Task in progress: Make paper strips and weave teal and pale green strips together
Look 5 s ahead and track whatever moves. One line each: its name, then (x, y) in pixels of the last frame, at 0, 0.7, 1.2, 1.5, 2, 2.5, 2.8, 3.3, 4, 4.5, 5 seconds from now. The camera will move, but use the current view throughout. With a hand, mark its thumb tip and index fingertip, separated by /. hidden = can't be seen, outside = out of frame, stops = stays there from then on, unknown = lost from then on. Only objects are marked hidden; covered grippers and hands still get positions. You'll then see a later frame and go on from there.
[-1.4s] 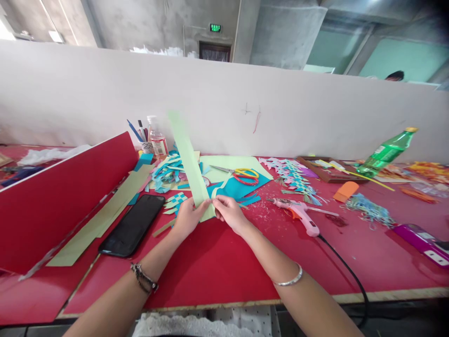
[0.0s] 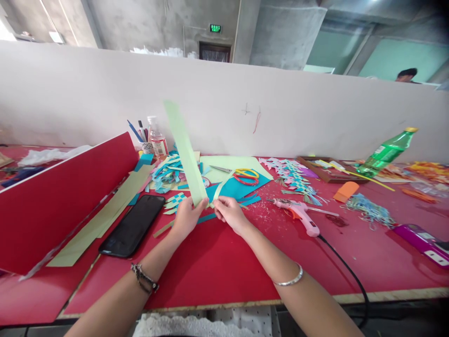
wide pale green paper strip: (187, 157) (156, 168) (123, 209) (125, 207) stops
narrow pale green paper strip: (220, 186) (218, 188) (216, 187) (214, 185) (204, 186) (232, 205) (223, 209) (220, 208) (188, 210) stops
teal paper sheet: (239, 188) (239, 188) (239, 188) (239, 188) (239, 188) (239, 188) (239, 188) (239, 188) (239, 188) (239, 188) (232, 178)
scissors with yellow and red handles: (239, 174) (239, 174) (239, 174) (239, 174) (239, 174) (239, 174) (239, 174) (239, 174) (234, 172) (233, 169) (231, 164)
left hand: (207, 198)/(204, 208) (168, 201)/(163, 198) (115, 237)/(114, 234) (116, 236)/(113, 225) (149, 230)/(141, 195) (206, 209)/(212, 219) (204, 197)/(214, 202) (195, 200)/(205, 197) (207, 193)/(203, 190) (213, 195)/(205, 185) (211, 172)/(211, 174)
right hand: (214, 200)/(217, 211) (212, 203)/(213, 209) (211, 205)/(212, 210) (213, 199)/(217, 203) (215, 209)/(213, 212) (271, 220)/(269, 224) (240, 252)/(238, 248) (221, 232)/(217, 219) (240, 174)/(242, 171) (241, 176)/(242, 173) (245, 163)/(242, 159)

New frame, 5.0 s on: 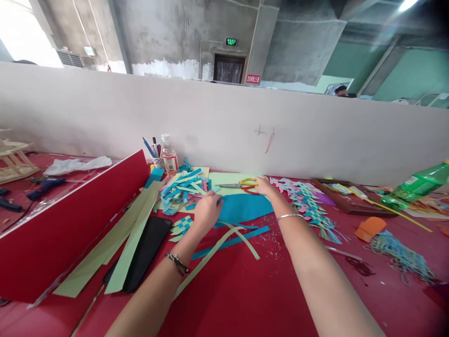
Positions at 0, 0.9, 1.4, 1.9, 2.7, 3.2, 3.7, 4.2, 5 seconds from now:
teal paper sheet: (243, 207) hidden (276, 324) (269, 327) (270, 336) (265, 322) (261, 314) (262, 310) (262, 308)
left hand: (221, 200)/(221, 200) (204, 285)/(208, 268) unknown
right hand: (256, 186)/(253, 180) (306, 243)/(283, 215) (263, 313)/(239, 281) (257, 325)/(238, 291) (244, 321)/(249, 322) (240, 296)/(244, 302) (238, 294)/(244, 299) (239, 289)/(244, 296) (239, 286)/(245, 291)

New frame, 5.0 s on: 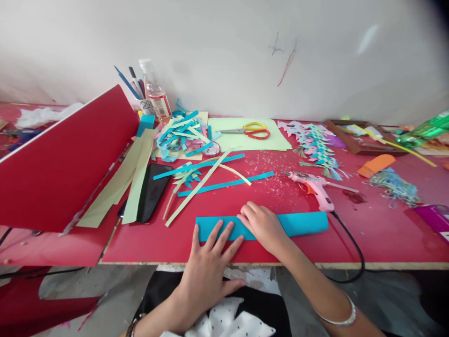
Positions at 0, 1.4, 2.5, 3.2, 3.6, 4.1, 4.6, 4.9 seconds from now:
teal paper sheet: (261, 227) (249, 228) (244, 228) (243, 227) (236, 230) (222, 241) (218, 242) (213, 246)
left hand: (245, 282)/(244, 238) (248, 280)/(249, 239) (267, 279)/(270, 236) (263, 284)/(266, 238) (249, 238)/(246, 215) (233, 238)/(234, 232) (238, 231)/(237, 209) (253, 220)/(242, 221)
right hand: (240, 214)/(245, 218) (263, 222)/(268, 221) (280, 219)/(283, 220) (288, 216)/(290, 220) (283, 223)/(284, 220) (279, 223)/(283, 206) (279, 217)/(283, 190) (286, 213)/(278, 196)

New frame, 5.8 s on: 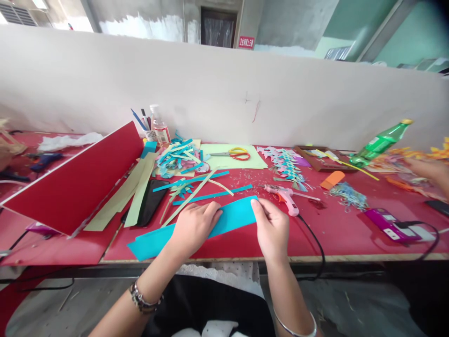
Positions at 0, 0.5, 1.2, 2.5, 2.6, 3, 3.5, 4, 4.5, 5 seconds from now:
teal paper sheet: (198, 227) (200, 232) (206, 234) (204, 234) (203, 234) (205, 234) (211, 231) (210, 230) stops
left hand: (219, 212)/(214, 214) (221, 219)/(215, 225) (206, 225)/(210, 223) (146, 281)/(167, 245) (144, 274)/(162, 249) (222, 276)/(228, 241) (206, 276)/(212, 238) (206, 276)/(213, 236) (206, 262)/(212, 240) (211, 230)/(212, 229)
right hand: (253, 203)/(250, 211) (233, 214)/(230, 215) (231, 222)/(233, 226) (231, 223)/(233, 227) (231, 223)/(233, 227) (232, 223)/(233, 225) (222, 241)/(216, 231) (243, 249)/(236, 236) (270, 244)/(265, 231) (230, 229)/(229, 233)

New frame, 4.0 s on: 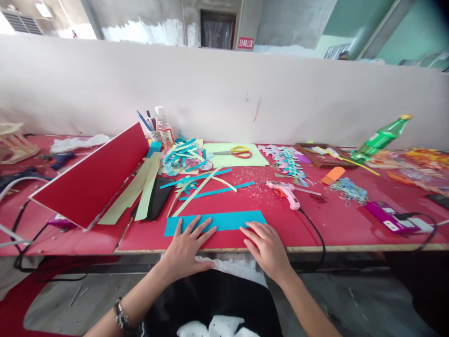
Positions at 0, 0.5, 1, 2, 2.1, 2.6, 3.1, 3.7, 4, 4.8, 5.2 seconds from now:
teal paper sheet: (215, 223) (214, 225) (214, 222) (225, 220) (223, 224) (224, 235) (180, 225) (198, 222) (198, 228) (216, 229) (210, 230)
left hand: (213, 265)/(218, 228) (212, 252)/(217, 232) (217, 220)/(218, 219) (188, 202)/(189, 191) (213, 223)/(212, 205) (222, 223)/(209, 233) (177, 215)/(162, 225) (206, 212)/(204, 214) (204, 212)/(199, 220) (216, 220)/(213, 222) (199, 222)/(197, 225)
right hand: (247, 239)/(240, 228) (272, 235)/(267, 223) (235, 220)/(233, 223) (249, 215)/(247, 222) (246, 217)/(243, 224) (229, 220)/(229, 228) (272, 207)/(271, 214) (217, 208)/(219, 214) (220, 215)/(222, 221) (238, 215)/(233, 218) (249, 217)/(248, 226)

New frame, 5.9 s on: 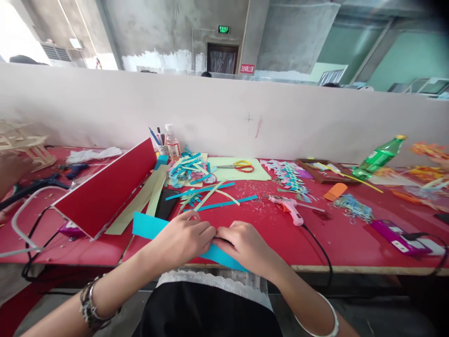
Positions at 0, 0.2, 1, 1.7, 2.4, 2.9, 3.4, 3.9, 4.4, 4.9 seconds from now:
teal paper sheet: (199, 245) (199, 243) (224, 247) (224, 243) (226, 245) (216, 244) (215, 239) stops
left hand: (211, 235)/(205, 240) (208, 230)/(199, 236) (208, 259)/(219, 232) (197, 239)/(210, 231) (187, 241)/(202, 232) (175, 255)/(190, 243) (181, 241)/(178, 243) (216, 257)/(226, 238) (228, 274)/(235, 243) (172, 280)/(185, 247)
right hand: (215, 239)/(220, 245) (219, 234)/(224, 245) (238, 236)/(238, 240) (236, 238)/(226, 234) (245, 243)/(233, 237) (265, 250)/(249, 244) (249, 237)/(249, 236) (248, 233)/(249, 234) (251, 230)/(250, 232) (251, 230)/(250, 232)

